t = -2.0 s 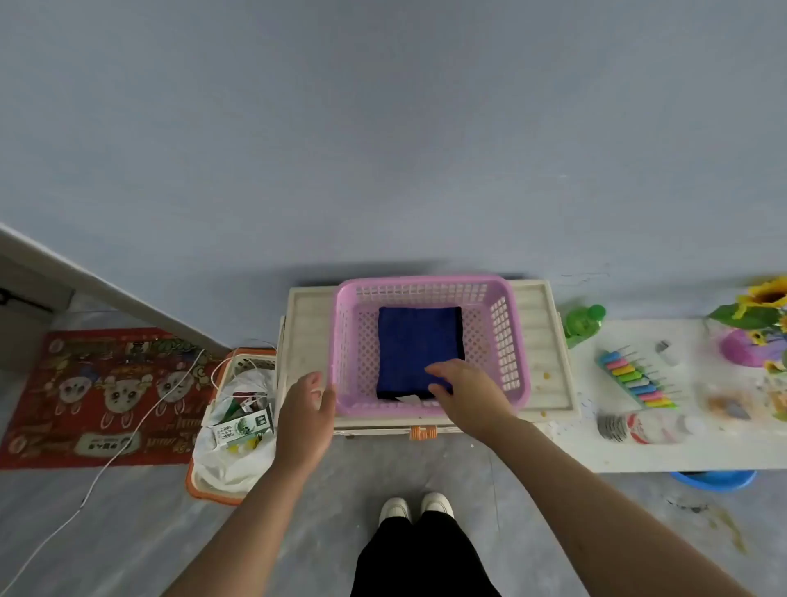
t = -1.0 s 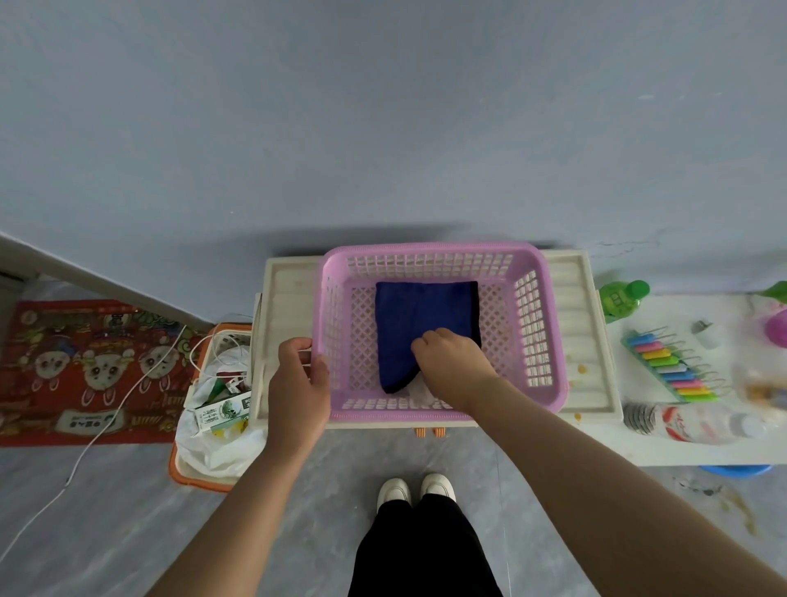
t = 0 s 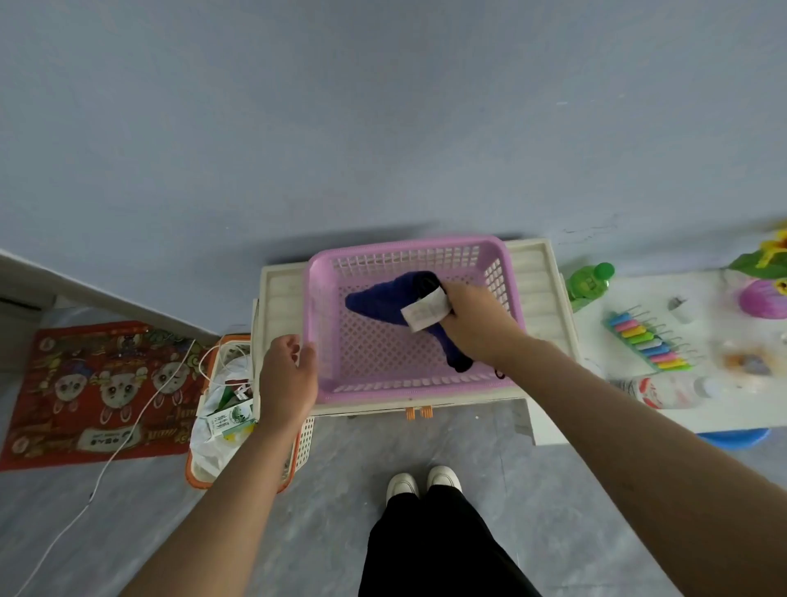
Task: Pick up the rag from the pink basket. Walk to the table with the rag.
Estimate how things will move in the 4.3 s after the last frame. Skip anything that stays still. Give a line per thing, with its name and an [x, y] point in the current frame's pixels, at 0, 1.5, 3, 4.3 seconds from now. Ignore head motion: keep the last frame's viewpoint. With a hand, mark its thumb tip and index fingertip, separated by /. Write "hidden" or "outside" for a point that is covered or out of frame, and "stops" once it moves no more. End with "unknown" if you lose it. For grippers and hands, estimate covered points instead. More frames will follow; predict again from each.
blue rag with black trim: [412, 305] outside outside hidden
left hand: [308, 337]/[299, 333] outside outside unknown
right hand: [431, 300]/[422, 304] outside outside unknown

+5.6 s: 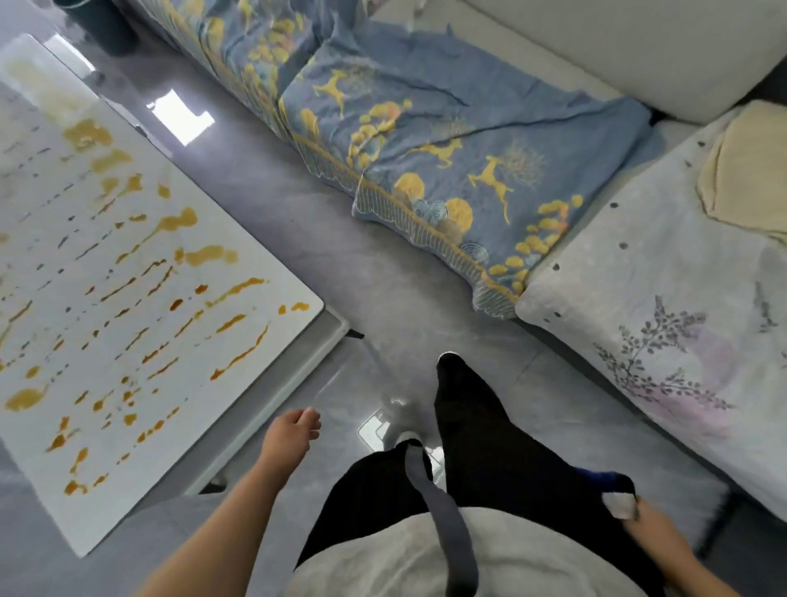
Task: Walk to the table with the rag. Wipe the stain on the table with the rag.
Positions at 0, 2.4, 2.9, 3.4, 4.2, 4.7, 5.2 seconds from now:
blue rag with black trim: [611, 487] hidden [227, 231] [236, 290] [277, 302] [281, 304] [278, 291]
left hand: [314, 409]/[322, 423] [254, 361]/[256, 359] unknown

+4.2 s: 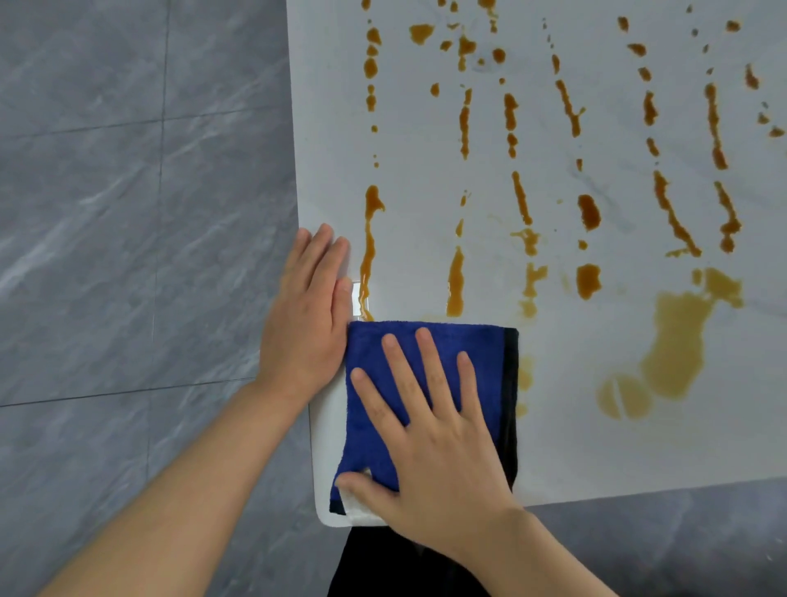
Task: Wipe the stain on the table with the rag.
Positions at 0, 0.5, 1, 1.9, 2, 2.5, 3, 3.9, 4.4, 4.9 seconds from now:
blue rag with black trim: [428, 416] [419, 420] [454, 439] [581, 329] [636, 344] [597, 310] [599, 375] [765, 302] [781, 347] outside
left hand: [344, 273]/[342, 230] [342, 274]/[343, 232] [343, 275]/[340, 235] [357, 280]/[337, 241] [357, 281]/[336, 244] [356, 281]/[334, 243] [361, 280]/[337, 242] stops
right hand: [350, 469]/[373, 375] [334, 463]/[352, 374] [363, 506]/[381, 400] [487, 351]/[516, 284] [528, 364]/[561, 299] [504, 328]/[530, 261] [500, 401]/[520, 326] [659, 291]/[693, 233] [674, 346]/[705, 279] [754, 344]/outside

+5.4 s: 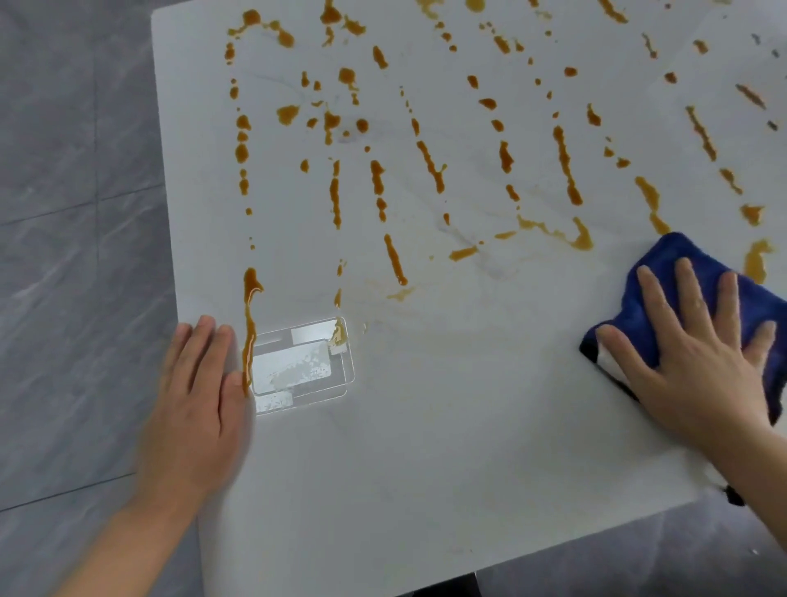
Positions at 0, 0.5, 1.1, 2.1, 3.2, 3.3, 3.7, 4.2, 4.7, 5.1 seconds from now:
blue rag with black trim: [689, 335] [438, 392] [301, 349] [400, 233] [495, 225] [535, 202] [550, 253] [600, 213] [617, 220] [635, 265]
right hand: [605, 326]/[638, 266] [352, 440]/[370, 361] [238, 398]/[226, 334] [329, 247]/[343, 191] [427, 239]/[437, 184] [462, 205]/[480, 157] [471, 262]/[492, 203] [527, 203]/[555, 160] [542, 210]/[567, 165] [551, 262]/[584, 210]

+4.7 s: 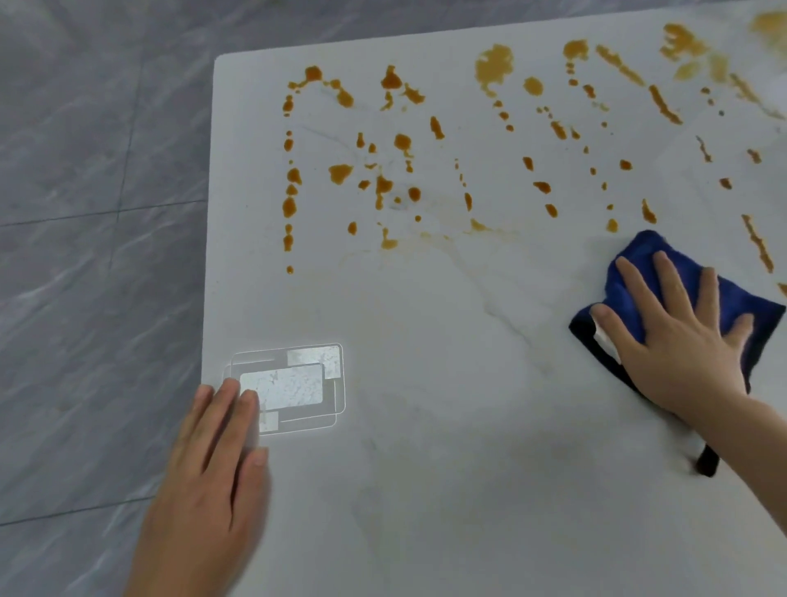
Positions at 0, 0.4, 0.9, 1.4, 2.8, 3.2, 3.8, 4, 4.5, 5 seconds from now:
blue rag with black trim: [679, 330] [702, 388] [670, 387] [649, 369] [337, 293] [340, 299] [342, 302] [333, 278] [372, 276] [472, 249]
left hand: [268, 439]/[254, 395] [272, 442]/[255, 395] [270, 440]/[253, 395] [263, 449]/[251, 393] [232, 367]/[219, 316] [249, 206]/[230, 166] [258, 198]/[248, 164] [258, 197]/[249, 166] [256, 197]/[248, 170] [259, 202]/[249, 174]
right hand: [598, 308]/[623, 261] [609, 369]/[642, 313] [593, 388]/[605, 321] [568, 362]/[582, 301] [264, 310]/[268, 254] [267, 314]/[282, 274] [270, 325]/[286, 283] [264, 291]/[283, 253] [294, 291]/[317, 257] [400, 262]/[415, 231]

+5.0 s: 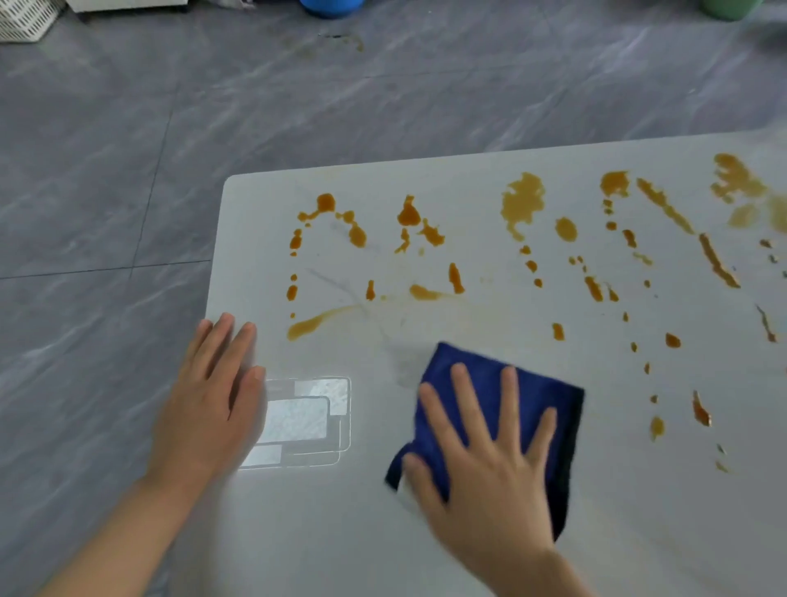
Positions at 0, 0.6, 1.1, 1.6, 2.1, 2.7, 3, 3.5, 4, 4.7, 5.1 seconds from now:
blue rag with black trim: [489, 443] [577, 432] [675, 412] [630, 392] [431, 410] [410, 294] [336, 295] [347, 292] [347, 270] [421, 243] [516, 260]
right hand: [405, 459]/[426, 400] [494, 431]/[508, 385] [597, 387]/[621, 334] [558, 373]/[570, 320] [366, 432]/[372, 390] [346, 296]/[362, 246] [272, 304]/[273, 255] [282, 304]/[283, 254] [284, 277]/[298, 227] [360, 243]/[371, 199] [452, 254]/[472, 210]

